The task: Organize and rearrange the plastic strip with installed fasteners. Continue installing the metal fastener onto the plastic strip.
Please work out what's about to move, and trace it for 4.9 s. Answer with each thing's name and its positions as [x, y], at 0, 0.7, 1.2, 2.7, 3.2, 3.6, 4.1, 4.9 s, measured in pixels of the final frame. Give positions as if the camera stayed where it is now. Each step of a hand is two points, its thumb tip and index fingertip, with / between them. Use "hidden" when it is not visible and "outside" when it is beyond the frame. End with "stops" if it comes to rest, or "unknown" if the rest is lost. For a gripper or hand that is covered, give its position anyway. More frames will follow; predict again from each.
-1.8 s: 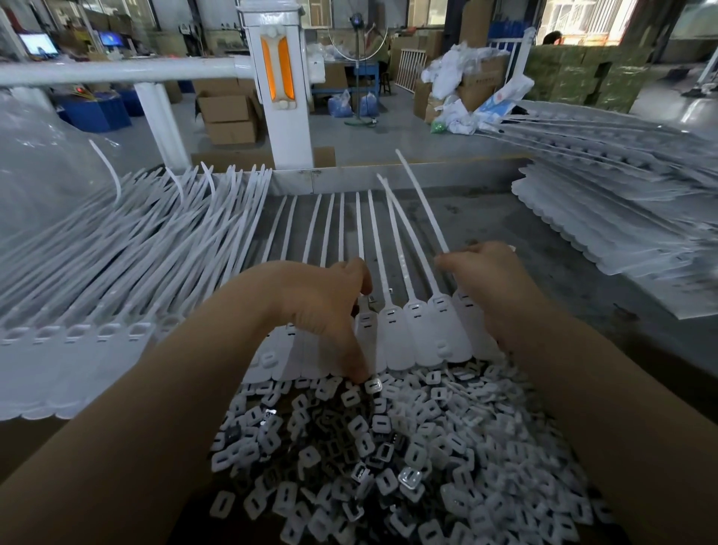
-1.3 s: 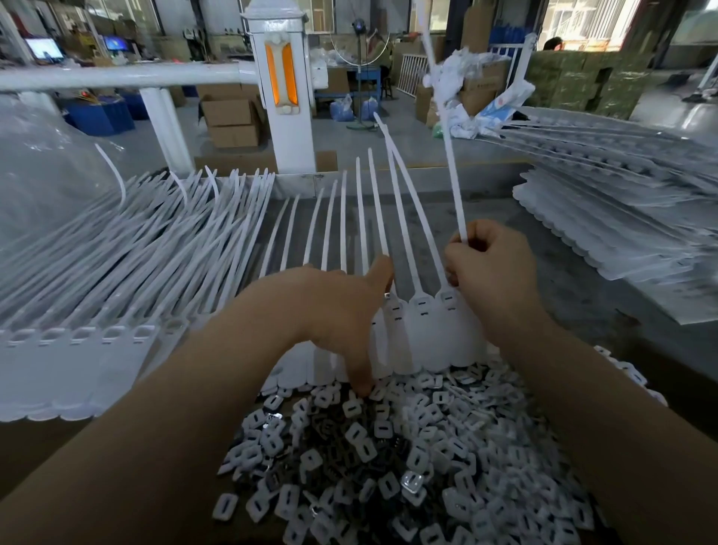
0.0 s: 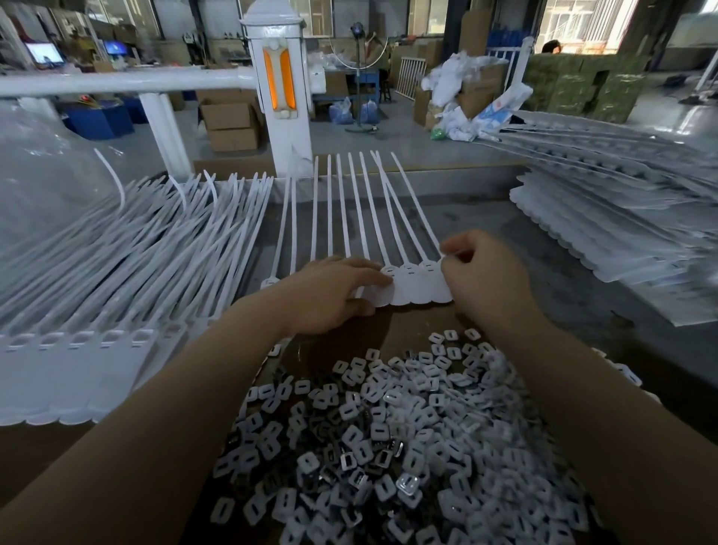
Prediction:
white plastic seal strip with fasteners: [368, 262] [333, 279] stops
white plastic seal strip: [99, 326] [99, 326] [17, 315] [25, 347] [315, 273] [331, 303] [332, 315] [331, 316]
left hand: [375, 305]/[396, 272] [320, 343]/[306, 337] [221, 305]/[164, 318] [278, 216]/[254, 154] [289, 282]/[301, 247] [277, 323]/[307, 297] [288, 344]/[322, 311] [289, 365]/[319, 284]
right hand: [450, 257]/[440, 240] [372, 322]/[373, 332] [352, 348]/[353, 358] [307, 327]/[292, 303] [416, 265]/[412, 258] [444, 274]/[460, 261] [346, 363]/[336, 358] [316, 397]/[298, 393]

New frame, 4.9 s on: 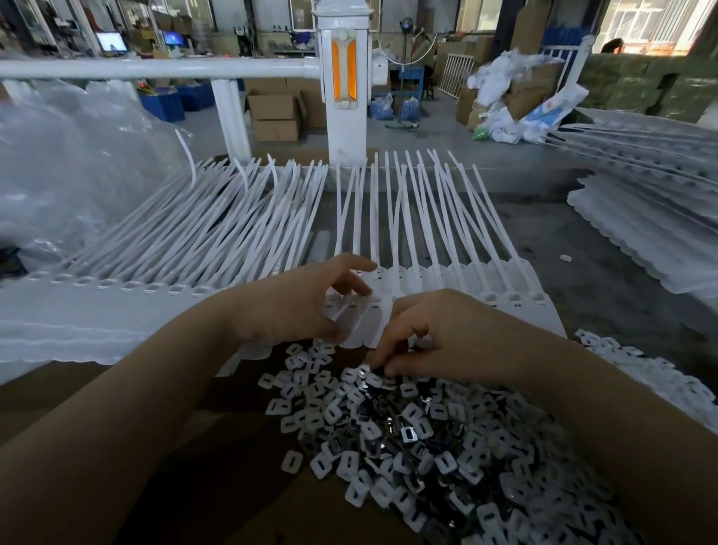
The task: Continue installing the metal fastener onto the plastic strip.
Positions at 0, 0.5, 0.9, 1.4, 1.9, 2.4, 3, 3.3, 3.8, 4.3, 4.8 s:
white plastic seal strip: [417, 289] [415, 329] stops
small metal fastener: [377, 370] [389, 306] [392, 301] [397, 298] [392, 302] [395, 299] [396, 298] [396, 297] [398, 306] hidden hidden
left hand: [349, 340]/[382, 266] [367, 304]/[381, 257] [386, 290]/[391, 295] [390, 301]/[391, 310] [381, 314]/[390, 304] [388, 305]/[393, 310] [391, 298]/[394, 306] [390, 297]/[393, 306] [389, 306]/[391, 311] [381, 320]/[386, 310] [383, 350]/[391, 347]
right hand: [379, 370]/[362, 364] [391, 302]/[393, 307] [395, 289]/[393, 300] [392, 305]/[393, 293] [391, 311]/[395, 297] [396, 303]/[402, 307] [398, 298]/[401, 293] [398, 298]/[397, 289] [400, 306]/[404, 301] [404, 303]/[403, 298] [399, 312]/[398, 308]

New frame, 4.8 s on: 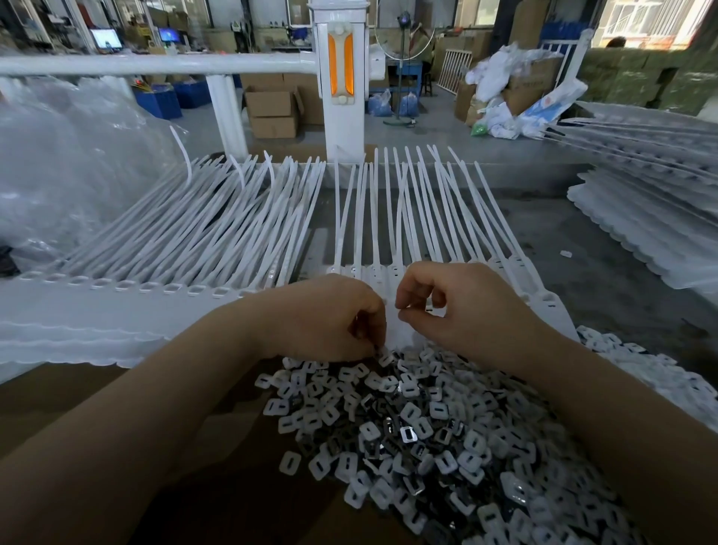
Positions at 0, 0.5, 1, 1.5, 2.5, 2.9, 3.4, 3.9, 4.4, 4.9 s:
small metal fastener: [379, 355] [389, 291] [393, 286] [343, 277] [335, 306] [335, 305] [334, 307] [334, 307] hidden hidden
small white plastic cap: hidden hidden hidden hidden hidden hidden hidden [385, 384] [385, 383] [338, 299]
left hand: [381, 350]/[388, 346] [387, 301]/[387, 292] [385, 286]/[388, 287] [347, 269]/[341, 273] [339, 292]/[322, 297] [342, 290]/[323, 293] [339, 291]/[327, 297] [342, 290]/[331, 291] [380, 388]/[390, 374] [335, 293]/[340, 296]
right hand: [397, 311]/[396, 308] [393, 301]/[394, 281] [396, 288]/[399, 291] [396, 315]/[396, 311] [397, 325]/[399, 321] stops

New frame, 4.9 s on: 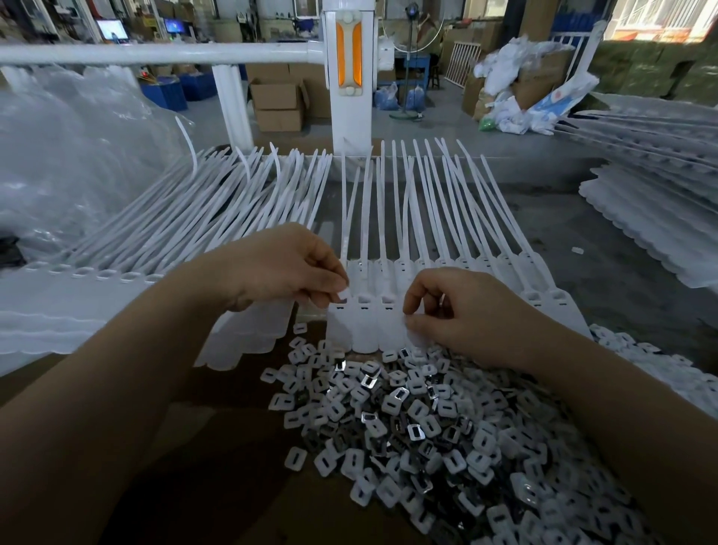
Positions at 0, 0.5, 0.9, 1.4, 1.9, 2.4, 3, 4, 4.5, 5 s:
left hand: [341, 286]/[346, 289] [343, 286]/[345, 291] [346, 287]/[347, 290] [338, 281]/[334, 287] [336, 285]/[332, 293] [344, 287]/[327, 295] [357, 296]/[349, 288] [390, 306]/[388, 301] [390, 299]/[389, 283] [392, 279]/[391, 289]
right hand: [404, 320]/[406, 315] [403, 317]/[405, 314] [404, 317]/[406, 313] [404, 320]/[405, 316] [404, 319]/[405, 316] [401, 319]/[405, 316] [401, 320]/[403, 316] [405, 299]/[402, 290] [394, 296]/[392, 293] [396, 292]/[399, 301]

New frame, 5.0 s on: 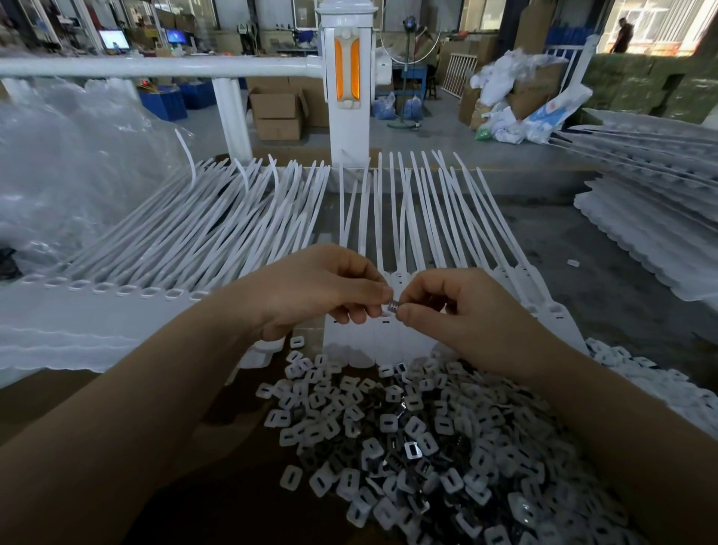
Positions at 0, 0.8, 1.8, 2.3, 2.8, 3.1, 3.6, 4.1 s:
small metal fastener: [393, 306] [363, 307] hidden hidden [362, 314] [362, 314] hidden hidden
small white plastic cap: hidden hidden hidden [387, 374] [359, 288] [366, 300] [366, 310] [362, 316]
left hand: [390, 294]/[389, 304] [363, 295]/[355, 310] [374, 304]/[362, 300] [390, 373]/[399, 364] [356, 279]/[359, 282] [364, 292]/[374, 297] [368, 300]/[375, 305] [372, 307]/[352, 297]
right hand: [393, 307]/[397, 316] [401, 327]/[399, 329] stops

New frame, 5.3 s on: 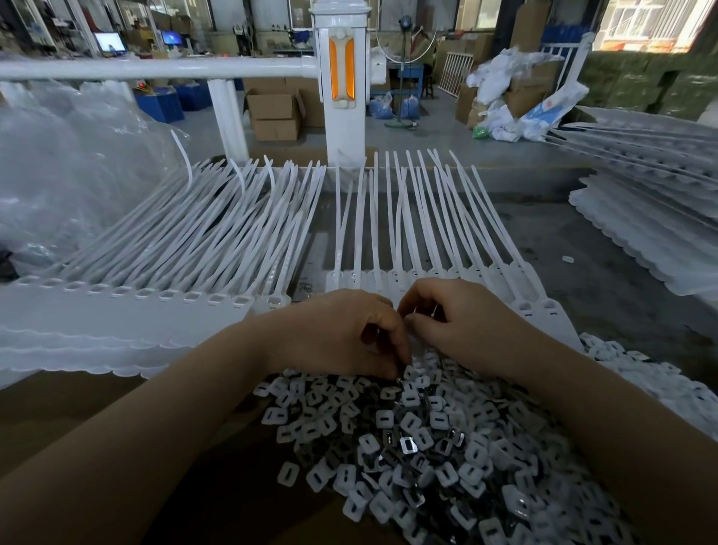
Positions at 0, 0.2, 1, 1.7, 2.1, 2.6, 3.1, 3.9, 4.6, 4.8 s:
small metal fastener: hidden [402, 381] [392, 325] [387, 331] [389, 325] [393, 332] [392, 326] [372, 297] [384, 312] [382, 313]
left hand: [400, 374]/[414, 362] [401, 379]/[416, 370] [390, 316]/[386, 331] [380, 339]/[383, 337] [382, 336]/[383, 330] [391, 327]/[391, 335] [388, 341]/[387, 336] [375, 294]/[368, 297] [390, 301]/[384, 308] [386, 302]/[382, 311]
right hand: [401, 314]/[394, 316] [401, 315]/[393, 317] [385, 331]/[391, 316] [387, 334]/[389, 326] [392, 324]/[392, 324] [397, 322]/[395, 325] [393, 320]/[396, 326] [400, 322]/[395, 322] [403, 313]/[396, 316] [402, 315]/[395, 318]

